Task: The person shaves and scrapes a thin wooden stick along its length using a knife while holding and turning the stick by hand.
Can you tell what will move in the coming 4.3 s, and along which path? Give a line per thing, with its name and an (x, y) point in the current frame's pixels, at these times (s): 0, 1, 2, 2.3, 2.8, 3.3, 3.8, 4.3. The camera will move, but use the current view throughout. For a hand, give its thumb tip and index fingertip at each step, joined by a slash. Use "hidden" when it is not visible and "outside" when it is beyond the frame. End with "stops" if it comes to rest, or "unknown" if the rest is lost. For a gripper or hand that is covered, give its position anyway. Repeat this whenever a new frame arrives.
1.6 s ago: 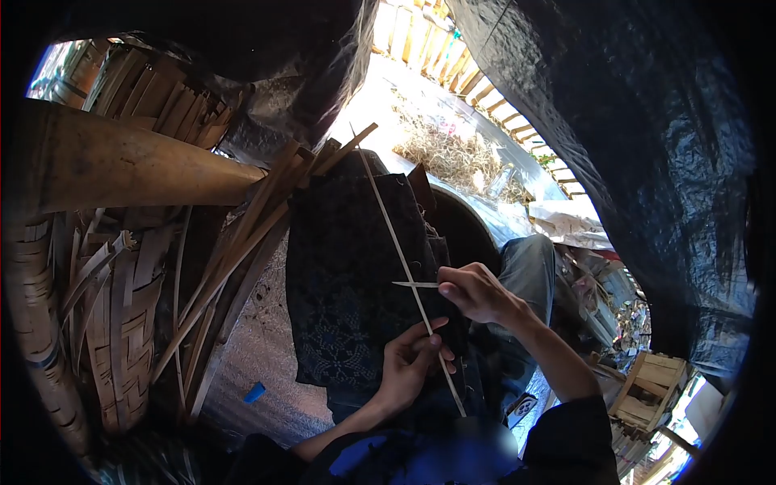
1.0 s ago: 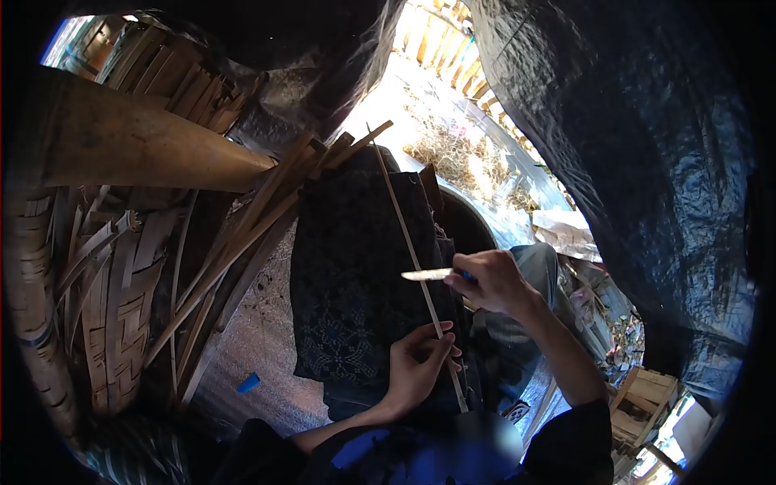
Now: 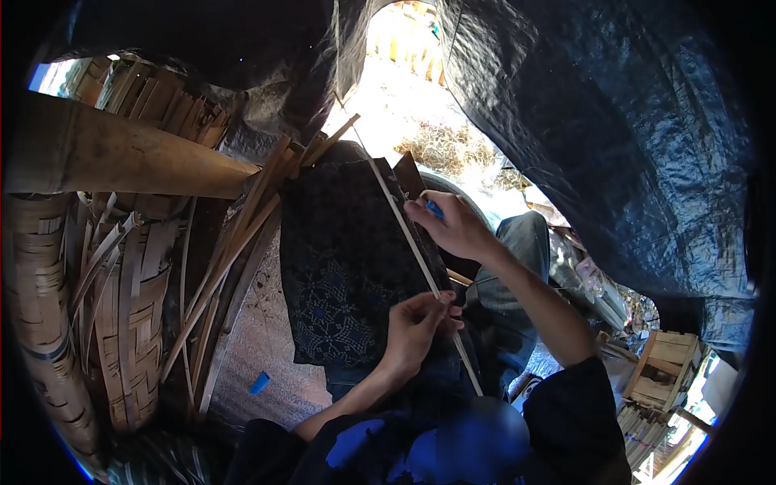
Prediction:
thin bamboo stick: (415, 250) (402, 229) (412, 241) (410, 243) (419, 245) (421, 256) (412, 243) (405, 235)
knife with blue handle: (426, 204) (423, 226) (411, 181) (428, 217) (424, 229) (443, 268) (420, 220) (430, 237)
left hand: (447, 297)/(453, 291) (442, 286)/(447, 281) (450, 302)/(452, 292) (439, 291)/(445, 281) (442, 287)/(446, 280) (442, 291)/(446, 287) (443, 296)/(447, 293) (430, 286)/(443, 284)
right hand: (412, 205)/(423, 219) (425, 225)/(447, 228) (410, 181)/(430, 186) (414, 216)/(423, 234) (433, 228)/(447, 242) (450, 271)/(472, 264) (422, 223)/(441, 225) (436, 236)/(456, 244)

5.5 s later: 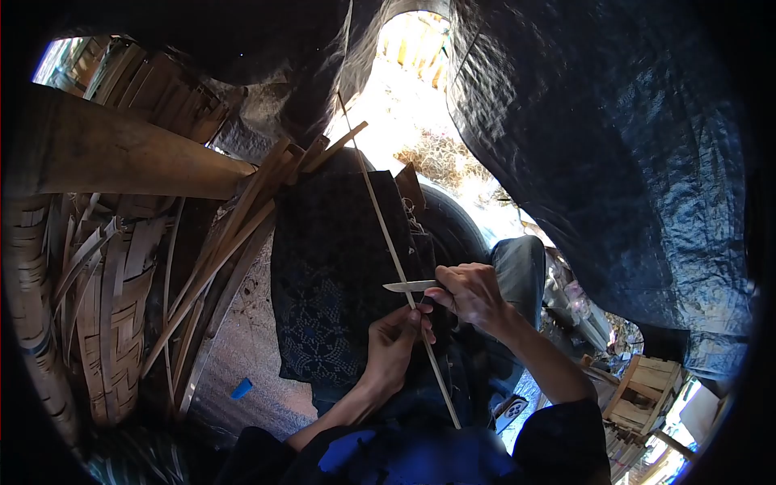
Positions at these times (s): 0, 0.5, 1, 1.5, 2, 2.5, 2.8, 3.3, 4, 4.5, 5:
thin bamboo stick: (399, 267) (402, 268) (403, 264) (392, 264) (409, 278) (400, 273) (398, 276) (410, 292) (412, 274) (413, 279) (405, 276)
knife with blue handle: (427, 285) (426, 282) (428, 282) (416, 276) (413, 246) (427, 298) (409, 257) (422, 258) (468, 182) (428, 230) (440, 296)
left hand: (420, 311)/(431, 311) (421, 312)/(433, 311) (425, 314)/(438, 314) (413, 309)/(428, 305) (435, 339)/(447, 341) (425, 334)/(439, 331) (425, 339)/(438, 338) (426, 335)/(434, 330) (444, 343)/(445, 339) (436, 342)/(441, 336) (427, 328)/(437, 325)
right hand: (424, 293)/(451, 285) (425, 294)/(452, 288) (419, 291)/(456, 289) (406, 283)/(441, 283) (410, 250)/(436, 262) (424, 301)/(456, 306) (403, 261)/(433, 270) (426, 261)/(455, 269) (454, 177)/(479, 200) (428, 238)/(448, 254) (440, 302)/(467, 305)

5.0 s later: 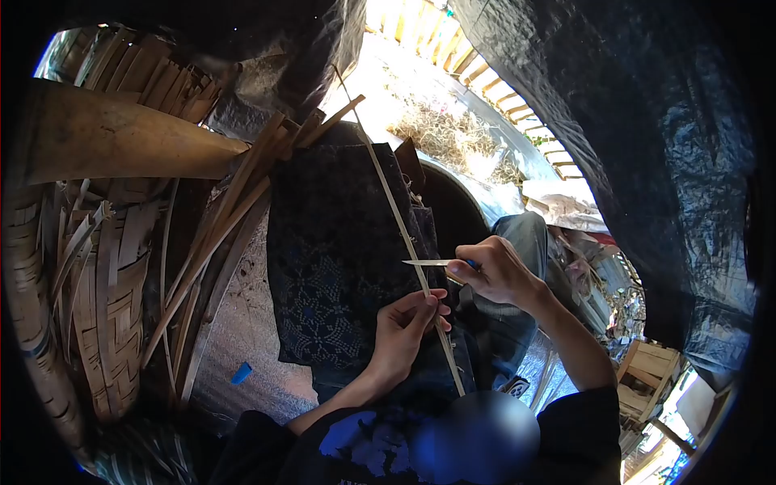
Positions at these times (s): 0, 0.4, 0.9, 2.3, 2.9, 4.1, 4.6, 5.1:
thin bamboo stick: (407, 240) (399, 241) (403, 243) (403, 244) (404, 249) (403, 238) (516, 264) (497, 276)
knife with blue handle: (446, 262) (417, 250) (407, 209) (429, 255) (435, 275) (452, 238) (560, 348) (609, 243)
left hand: (434, 297)/(444, 294) (428, 296)/(438, 294) (439, 313)/(449, 311) (432, 305)/(442, 301) (429, 299)/(437, 297) (427, 282)/(440, 277) (510, 268)/(526, 254) (451, 285)/(447, 286)
right hand: (447, 268)/(475, 272) (414, 255)/(448, 253) (404, 215)/(432, 222) (424, 263)/(466, 264) (442, 275)/(474, 275) (441, 239)/(457, 256) (550, 356)/(546, 356) (598, 244)/(598, 242)

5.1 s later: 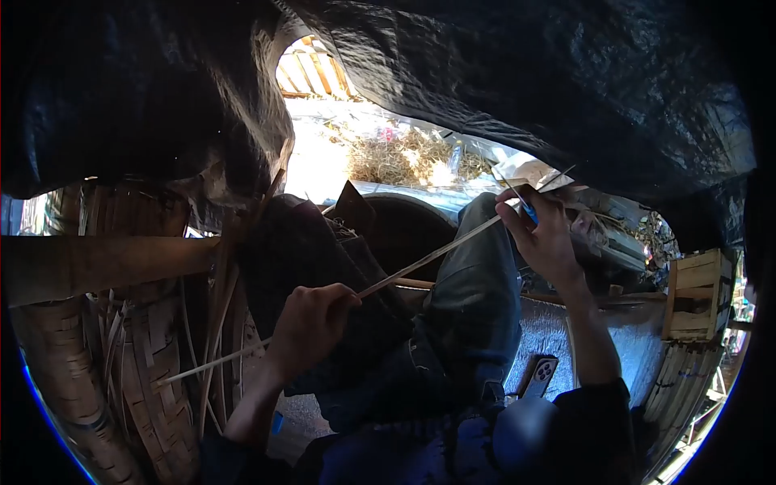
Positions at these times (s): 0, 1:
thin bamboo stick: (390, 279) (316, 217)
knife with blue handle: (519, 198) (336, 296)
left hand: (352, 299)/(356, 300) (311, 316)/(327, 318)
right hand: (503, 205)/(509, 202) (343, 296)/(362, 295)

